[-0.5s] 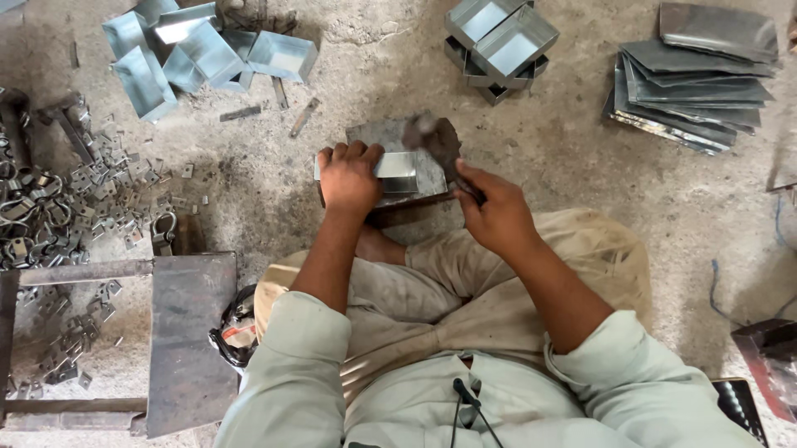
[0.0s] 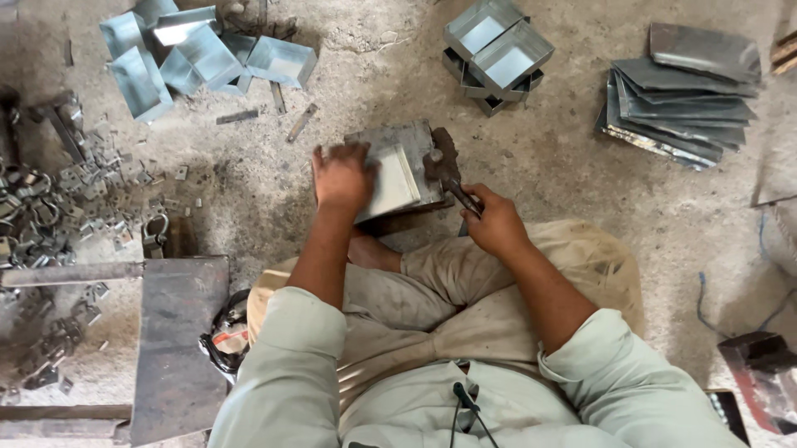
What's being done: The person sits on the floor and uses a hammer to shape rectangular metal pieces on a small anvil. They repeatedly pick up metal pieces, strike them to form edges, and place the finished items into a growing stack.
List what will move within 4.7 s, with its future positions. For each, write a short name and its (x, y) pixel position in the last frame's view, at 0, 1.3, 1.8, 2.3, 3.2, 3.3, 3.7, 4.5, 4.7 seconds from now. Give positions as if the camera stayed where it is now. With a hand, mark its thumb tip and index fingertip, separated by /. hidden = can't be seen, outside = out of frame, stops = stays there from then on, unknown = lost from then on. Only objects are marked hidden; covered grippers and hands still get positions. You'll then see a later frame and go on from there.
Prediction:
ball-peen hammer: (453, 184) (530, 164) (394, 169) (417, 174) (446, 185) (447, 192) (440, 203) (425, 214) (425, 214)
rectangular sheet-metal box: (384, 182) (391, 142) (394, 137) (396, 136) (391, 156) (390, 154) (377, 161) (152, 54) (152, 54)
left hand: (375, 169)/(367, 145) (403, 188)/(332, 126) (406, 185)/(336, 122) (405, 184)/(334, 124) (391, 196)/(352, 142) (391, 196)/(355, 148) (371, 206)/(349, 168) (349, 168)/(328, 146) (352, 171)/(336, 150)
right hand: (463, 212)/(466, 187) (491, 189)/(504, 159) (460, 192)/(467, 166) (458, 204)/(462, 181) (468, 209)/(469, 185) (464, 208)/(464, 189) (454, 223)/(457, 192) (452, 216)/(460, 182) (467, 180)/(473, 156)

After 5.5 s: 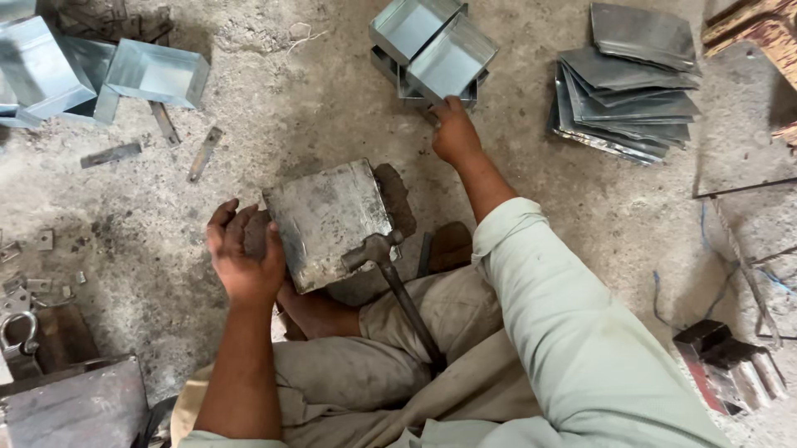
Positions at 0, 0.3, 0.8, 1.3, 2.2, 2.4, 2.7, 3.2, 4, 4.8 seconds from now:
ball-peen hammer: (396, 284) (396, 284) (396, 284) (426, 224) (460, 195) (406, 212) (408, 220) (466, 207) (365, 229) (406, 211)
rectangular sheet-metal box: (451, 60) (432, 99) (318, 215) (301, 233) (321, 224) (320, 225) (319, 229) (335, 193) (335, 196) (328, 215)
left hand: (271, 223)/(254, 207) (284, 225)/(270, 209) (299, 228)/(291, 214) (278, 229)/(291, 203) (301, 222)/(312, 202) (302, 224)/(312, 204) (301, 228)/(308, 202) (302, 215)/(290, 197) (286, 221)/(284, 190) (299, 174)/(319, 165)
right hand: (437, 130)/(433, 111) (442, 125)/(440, 115) (407, 241)/(415, 208) (422, 240)/(427, 213) (438, 229)/(456, 184) (414, 236)/(412, 196) (419, 237)/(417, 202) (453, 237)/(479, 204) (389, 243)/(390, 207) (416, 219)/(425, 197)

